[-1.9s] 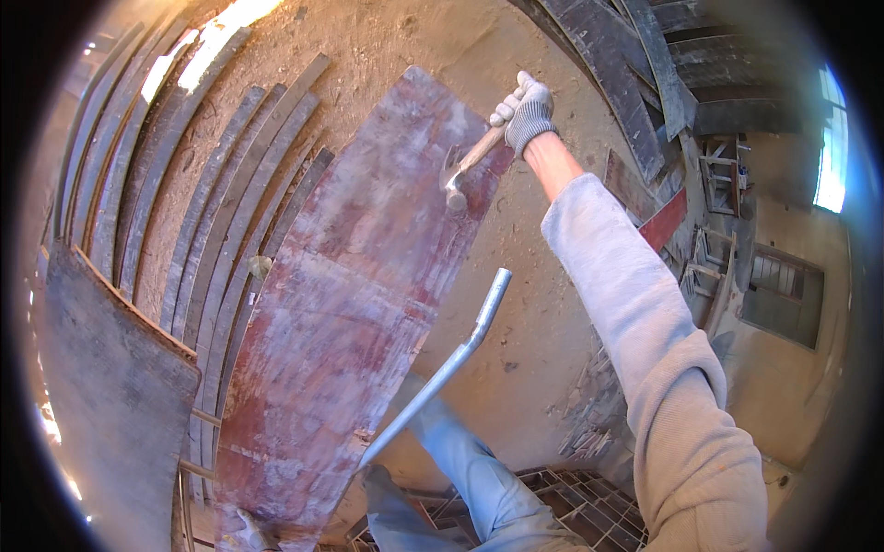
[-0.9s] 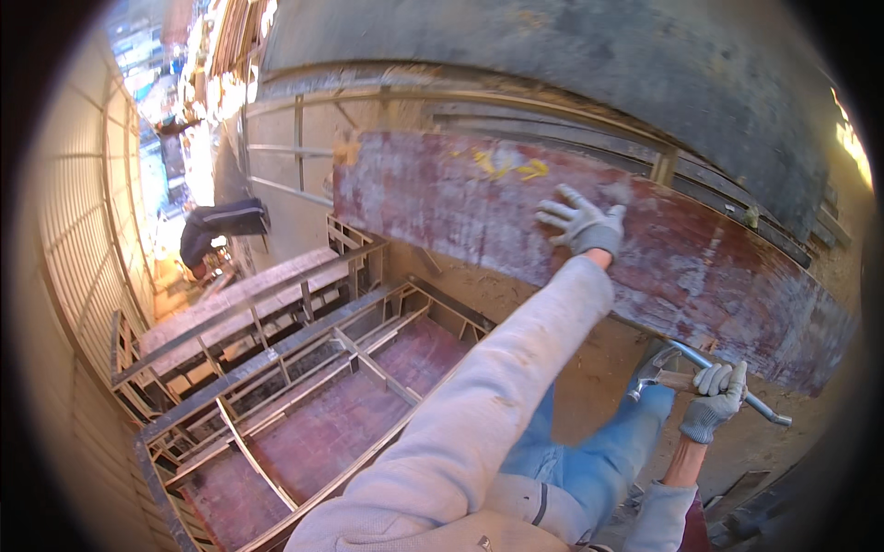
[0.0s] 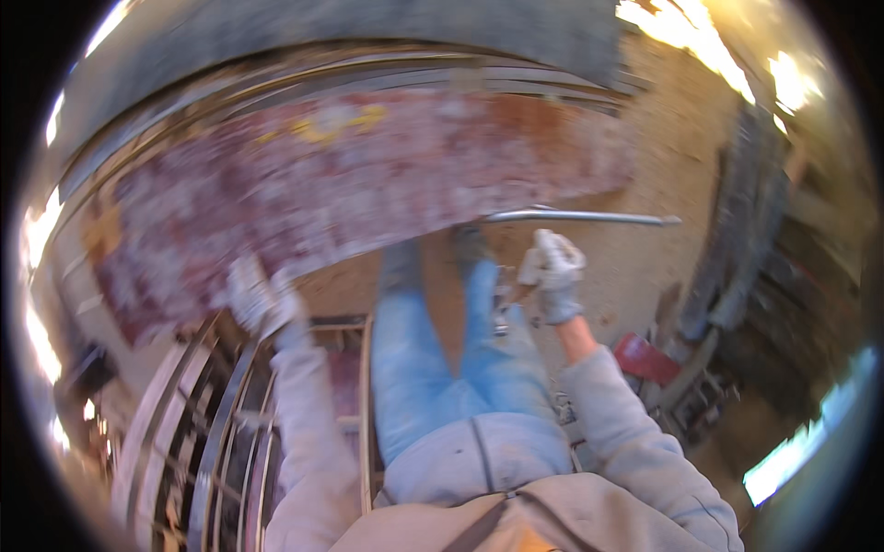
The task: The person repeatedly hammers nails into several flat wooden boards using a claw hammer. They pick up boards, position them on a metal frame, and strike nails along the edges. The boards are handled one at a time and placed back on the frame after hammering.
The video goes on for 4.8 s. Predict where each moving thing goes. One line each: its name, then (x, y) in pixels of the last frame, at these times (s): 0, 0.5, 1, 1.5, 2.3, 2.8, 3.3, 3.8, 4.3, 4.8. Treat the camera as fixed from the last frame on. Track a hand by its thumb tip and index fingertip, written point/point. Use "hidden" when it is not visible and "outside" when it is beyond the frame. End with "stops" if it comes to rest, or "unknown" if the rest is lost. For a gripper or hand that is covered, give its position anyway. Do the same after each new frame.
claw hammer with wooden handle: (519, 293) (529, 300) (503, 316) (490, 290) (569, 228) (560, 173) (562, 186) (545, 307) (540, 307) (526, 305)
long worn red plywood board: (380, 168) (395, 166) (396, 178) (437, 169) (421, 171) (447, 105) (434, 121) (434, 223) (423, 229) (440, 219)
left hand: (280, 271)/(252, 256) (269, 273)/(279, 267) (287, 259)/(292, 254) (307, 282)/(313, 269) (277, 230)/(301, 227) (248, 204)/(252, 186) (200, 246)/(234, 227) (255, 376)/(266, 351) (284, 402)/(308, 404) (327, 198)/(289, 193)
right hand: (545, 235)/(546, 257) (578, 247)/(573, 270) (522, 240)/(504, 250) (524, 215)/(515, 230) (574, 133)/(569, 153) (562, 63)/(555, 89) (568, 85)/(558, 109) (541, 237)/(542, 253) (534, 242)/(539, 255) (536, 244)/(535, 258)

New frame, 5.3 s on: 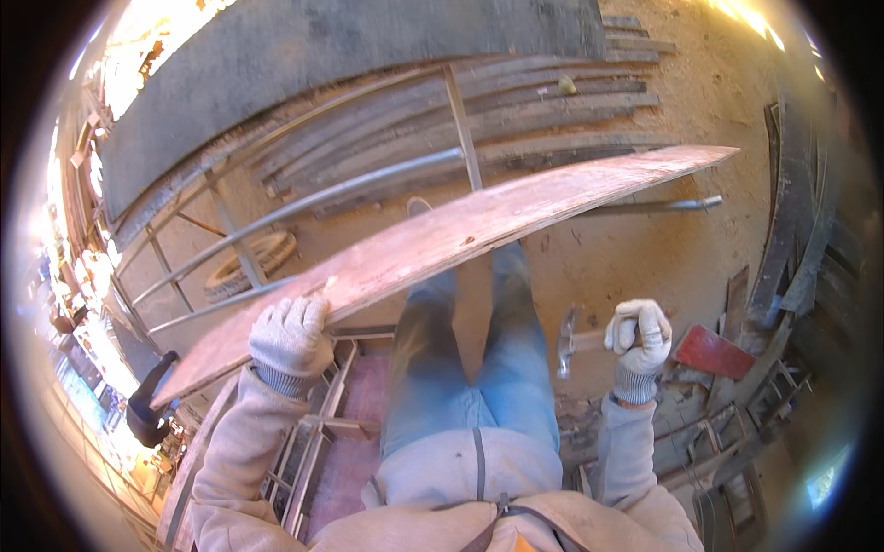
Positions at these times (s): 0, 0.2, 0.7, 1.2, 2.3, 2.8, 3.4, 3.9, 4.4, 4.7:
claw hammer with wooden handle: (591, 341) (589, 336) (520, 275) (479, 267) hidden (468, 299) (478, 299) (497, 279) (551, 270) (688, 286)
long worn red plywood board: (435, 241) (434, 268) (427, 281) (395, 291) (425, 276) (404, 299) (414, 291) (423, 297) (428, 291) (467, 259)
left hand: (325, 316)/(327, 303) (346, 350)/(353, 334) (368, 374)/(374, 356) (387, 372)/(378, 332) (319, 380)/(321, 371) (326, 378)/(315, 373) (319, 385)/(321, 377) (314, 390)/(317, 382) (316, 387)/(319, 378) (309, 382)/(311, 373)
right hand: (651, 307)/(624, 311) (675, 319)/(639, 331) (430, 253)/(470, 270) (404, 292)/(440, 292) (361, 398)/(391, 376) (394, 293)/(437, 287) (363, 336)/(405, 323) (384, 235)/(412, 249) (546, 146)/(571, 195) (632, 198)/(640, 228)

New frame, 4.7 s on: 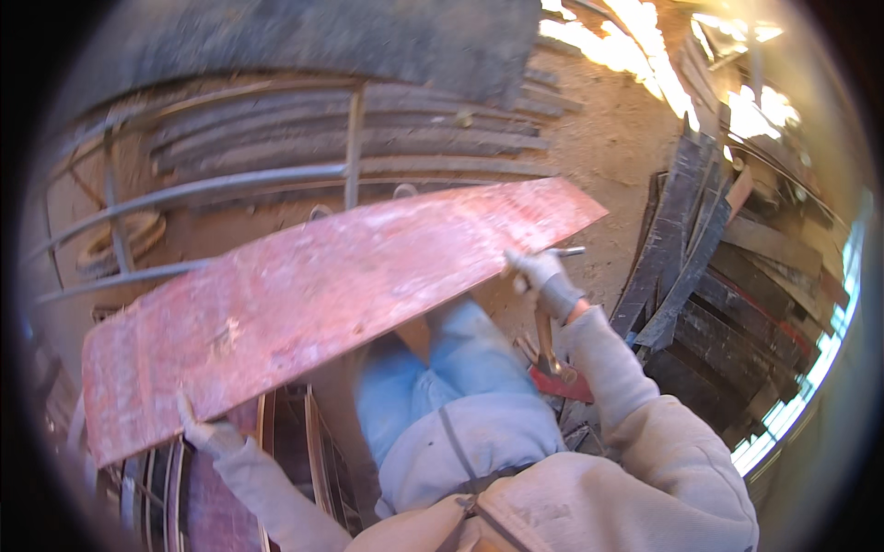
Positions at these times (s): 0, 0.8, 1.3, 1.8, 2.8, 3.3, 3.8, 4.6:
claw hammer with wooden handle: (544, 328) hidden hidden (676, 298) (595, 370) (584, 367) (575, 377) (572, 378)
long worn red plywood board: (338, 283) (487, 244) (568, 164) (559, 260) (603, 353) (642, 329) (635, 356) (633, 343)
left hand: (178, 392)/(177, 382) (173, 415)/(161, 401) (278, 429)/(272, 398) (378, 472)/(367, 452) (512, 516)/(473, 520) (631, 492)/(622, 506) (605, 524)/(595, 543) (616, 509)/(609, 531)
right hand: (503, 247)/(505, 274) (532, 256)/(527, 267) (635, 187)/(617, 190) (694, 247)/(686, 257) (615, 326)/(606, 333) (613, 327)/(603, 333) (606, 336)/(596, 340) (593, 337)/(584, 344)

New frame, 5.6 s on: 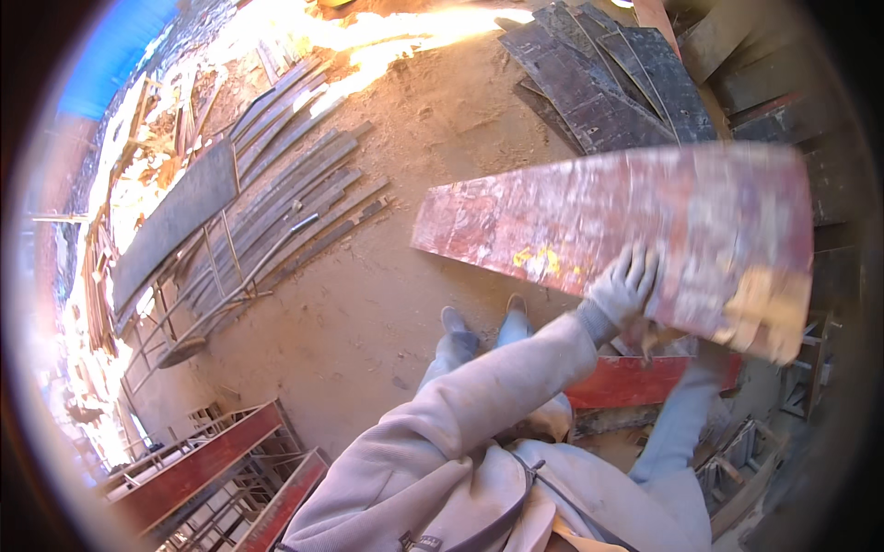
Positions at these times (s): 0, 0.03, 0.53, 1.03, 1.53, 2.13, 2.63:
claw hammer with wooden handle: (666, 335) (666, 353) (688, 423) (820, 258) hidden hidden hidden
long worn red plywood board: (601, 228) (600, 236) (592, 279) (777, 179) (596, 349) (610, 423) (612, 393)
left hand: (633, 293)/(650, 261) (637, 306)/(654, 276) (620, 336)/(642, 317) (632, 221)/(649, 185) (650, 428)/(676, 397) (480, 361)/(494, 367) (486, 305)/(497, 302)
right hand: (695, 284)/(675, 285) (719, 299)/(698, 298) (738, 364)/(710, 355) (855, 212)/(815, 180) (804, 435)/(779, 418) (716, 515)/(708, 520) (684, 522)/(677, 527)

